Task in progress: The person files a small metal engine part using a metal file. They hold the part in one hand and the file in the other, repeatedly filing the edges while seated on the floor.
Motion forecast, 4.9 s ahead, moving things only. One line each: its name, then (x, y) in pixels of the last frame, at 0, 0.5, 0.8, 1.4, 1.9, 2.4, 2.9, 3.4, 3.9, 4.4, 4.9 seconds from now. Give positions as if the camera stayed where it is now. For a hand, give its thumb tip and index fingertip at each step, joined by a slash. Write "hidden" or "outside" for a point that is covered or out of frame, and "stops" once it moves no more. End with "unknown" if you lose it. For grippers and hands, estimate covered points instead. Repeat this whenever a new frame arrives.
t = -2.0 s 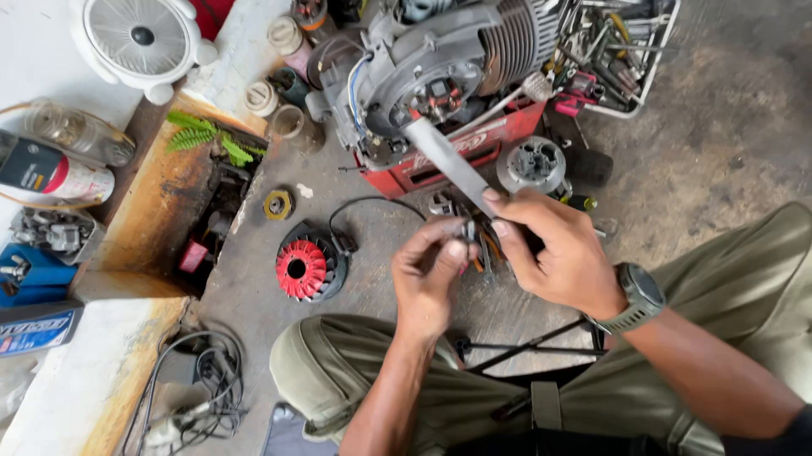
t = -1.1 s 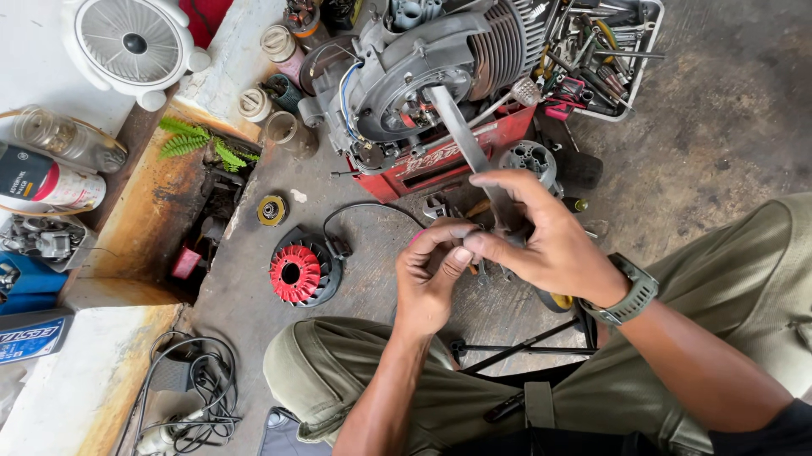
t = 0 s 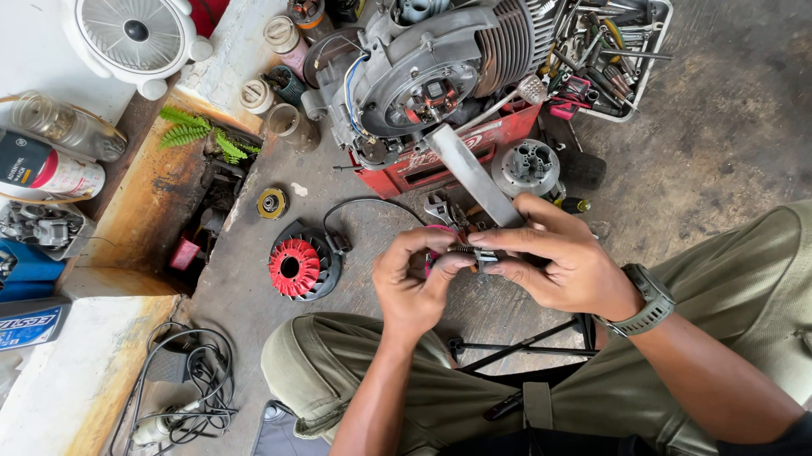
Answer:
flat metal file with yellow-black handle: (505, 214) (509, 201) (502, 206) (504, 210) (502, 228) (508, 234) (527, 223) (528, 217) (526, 209) (528, 195) (529, 196)
small metal engine part with spring: (482, 257) (486, 239) (481, 244) (486, 256) (484, 272) (489, 279) (495, 251) (496, 250) (495, 244) stops
left hand: (466, 254)/(449, 236) (487, 266)/(466, 209) (495, 266)/(470, 211) (496, 287)/(461, 214) (488, 310)/(474, 236) (488, 311)/(478, 241) (489, 259)/(485, 214) (486, 255)/(487, 218) (486, 262)/(487, 226) (500, 263)/(481, 217) (501, 262)/(485, 224)
right hand: (492, 264)/(476, 240) (492, 261)/(487, 230) (495, 258)/(488, 226) (506, 263)/(493, 227) (499, 276)/(479, 248) (502, 280)/(486, 252) (502, 248)/(484, 224) (505, 243)/(484, 222) (507, 240)/(487, 217) (509, 245)/(494, 206) (514, 248)/(501, 216)

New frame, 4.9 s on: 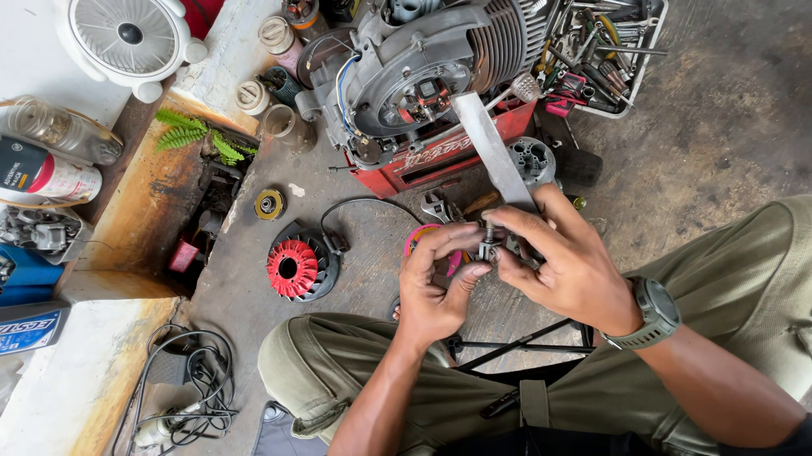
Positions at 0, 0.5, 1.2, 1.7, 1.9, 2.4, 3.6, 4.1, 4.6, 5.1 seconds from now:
flat metal file with yellow-black handle: (518, 196) (511, 204) (519, 195) (507, 209) (504, 211) (506, 211) (506, 210) (492, 225) (504, 213) (492, 226)
small metal engine part with spring: (488, 243) (485, 242) (492, 236) (488, 250) (485, 251) (488, 250) (490, 265) (488, 272) (491, 266) (486, 259)
left hand: (491, 262)/(475, 224) (482, 253)/(471, 220) (486, 251)/(495, 241) (483, 248)/(485, 234) (478, 249)/(482, 244) (481, 248)/(484, 235) (484, 292)/(487, 274) (482, 310)/(492, 303) (456, 271)/(461, 246) (485, 264)/(494, 242)
right hand: (504, 248)/(490, 216) (500, 250)/(482, 221) (496, 243)/(489, 213) (495, 246)/(482, 223) (494, 245)/(481, 223) (495, 247)/(484, 222) (500, 269)/(483, 234) (496, 287)/(477, 256) (503, 277)/(483, 239) (493, 266)/(476, 261)

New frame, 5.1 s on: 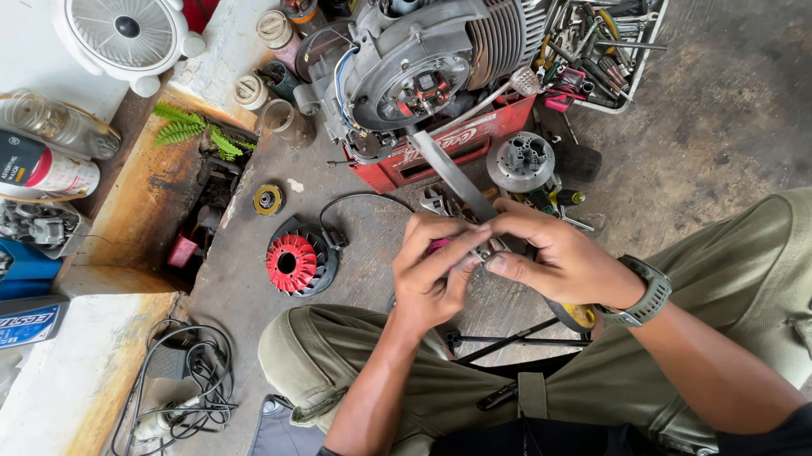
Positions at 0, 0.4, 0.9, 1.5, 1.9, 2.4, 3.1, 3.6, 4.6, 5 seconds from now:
flat metal file with yellow-black handle: (490, 217) (517, 189) (499, 224) (488, 233) (480, 236) (474, 235) (455, 239) (461, 238) (463, 242) (468, 247)
small metal engine part with spring: (483, 250) (469, 250) (473, 249) (477, 252) (469, 249) (456, 238) (446, 248) (459, 253) (456, 253) (444, 251)
left hand: (483, 254)/(492, 232) (470, 252)/(479, 230) (473, 251)/(471, 243) (482, 252)/(472, 246) (476, 255)/(450, 232) (453, 243)/(444, 232) (438, 247)/(430, 238) (455, 253)/(443, 247) (452, 253)/(442, 244) (433, 249)/(424, 240)
right hand: (491, 256)/(474, 251) (523, 223)/(504, 188) (516, 244)/(497, 204) (509, 245)/(494, 211) (508, 241)/(497, 217) (488, 244)/(483, 233) (468, 249)/(465, 239) (474, 248)/(474, 238) (481, 249)/(476, 250) (483, 253)/(482, 251)

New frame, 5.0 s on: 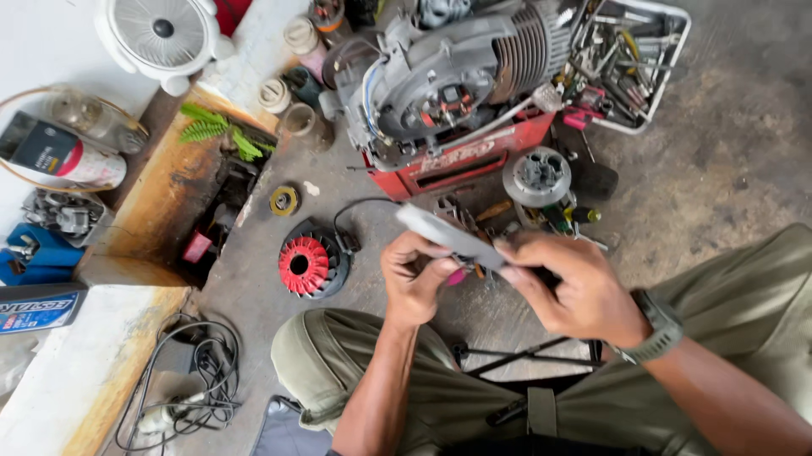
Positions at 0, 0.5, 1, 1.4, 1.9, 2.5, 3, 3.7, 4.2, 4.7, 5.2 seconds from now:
flat metal file with yellow-black handle: (492, 258) (488, 253) (486, 247) (495, 257) (496, 258) (519, 241) (487, 258) (478, 249) (479, 247) (484, 246) (486, 249)
left hand: (455, 258)/(445, 249) (459, 257)/(447, 251) (475, 259)/(464, 249) (459, 258)/(449, 250) (455, 261)/(443, 252) (462, 272)/(455, 264) (462, 271)/(452, 263) (460, 266)/(450, 260) (468, 264)/(458, 257) (455, 260)/(446, 254) (466, 268)/(456, 259)
right hand: (507, 265)/(506, 263) (504, 258)/(504, 261) (505, 254)/(503, 260) (512, 264)/(506, 268) (513, 265)/(508, 269) (533, 262)/(530, 230) (509, 279)/(508, 264) (500, 271)/(500, 263) (501, 265)/(498, 266) (502, 257)/(501, 270) (503, 259)/(503, 271)

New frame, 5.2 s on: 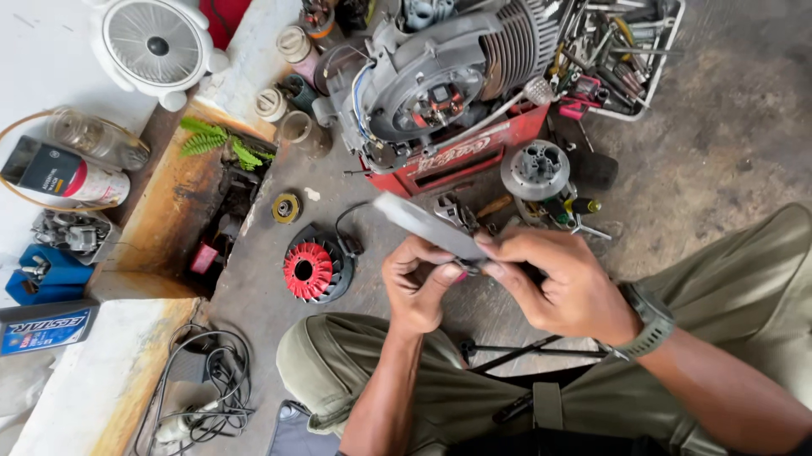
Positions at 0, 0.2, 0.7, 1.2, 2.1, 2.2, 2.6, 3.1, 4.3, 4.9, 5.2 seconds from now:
left hand: (458, 267)/(449, 258) (467, 265)/(455, 258) (463, 263)/(452, 259) (458, 264)/(447, 258) (448, 260)/(411, 243) (452, 263)/(417, 245) (442, 261)/(405, 236) (456, 260)/(418, 243) (455, 260)/(418, 247) (442, 258)/(407, 247) (446, 262)/(405, 248)
right hand: (488, 257)/(488, 269) (483, 256)/(483, 268) (490, 253)/(486, 260) (495, 262)/(488, 243) (491, 263)/(491, 255) (488, 259)/(489, 253) (492, 266)/(493, 259) (492, 261)/(494, 258) (496, 253)/(498, 253) (503, 263)/(508, 263) (502, 261)/(506, 263)

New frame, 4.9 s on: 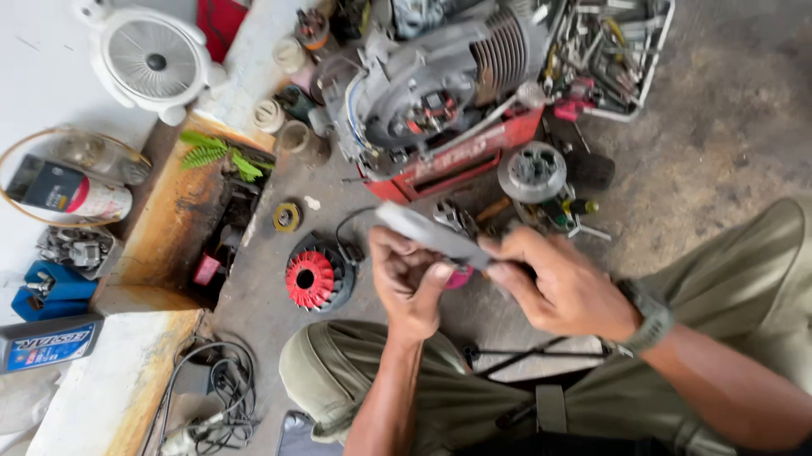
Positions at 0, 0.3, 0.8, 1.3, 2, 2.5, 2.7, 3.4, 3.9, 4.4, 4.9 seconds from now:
flat metal file with yellow-black handle: (475, 255) (481, 262) (474, 263) (467, 254) (535, 206) (509, 227) (503, 224) (515, 228) (508, 236) (511, 253) (506, 248)
small metal engine part with spring: (459, 266) (458, 267) (450, 271) (462, 271) (470, 273) (477, 272) (480, 272) (485, 267) (488, 256) (488, 263) (482, 256)
left hand: (441, 264)/(406, 254) (444, 268)/(404, 254) (436, 270)/(394, 257) (451, 270)/(410, 258) (465, 280)/(422, 260) (471, 279)/(430, 260) (472, 279)/(433, 260) (481, 274)/(459, 231) (483, 271)/(479, 249) (484, 264)/(485, 248) (441, 240)/(468, 229)
right hand: (501, 268)/(505, 267) (500, 266)/(503, 268) (497, 266)/(499, 266) (493, 265)/(493, 265) (556, 217)/(543, 197) (506, 273)/(519, 210) (498, 273)/(506, 209) (514, 253)/(497, 232) (494, 268)/(500, 261) (494, 265)/(506, 267) (488, 259)/(505, 261)

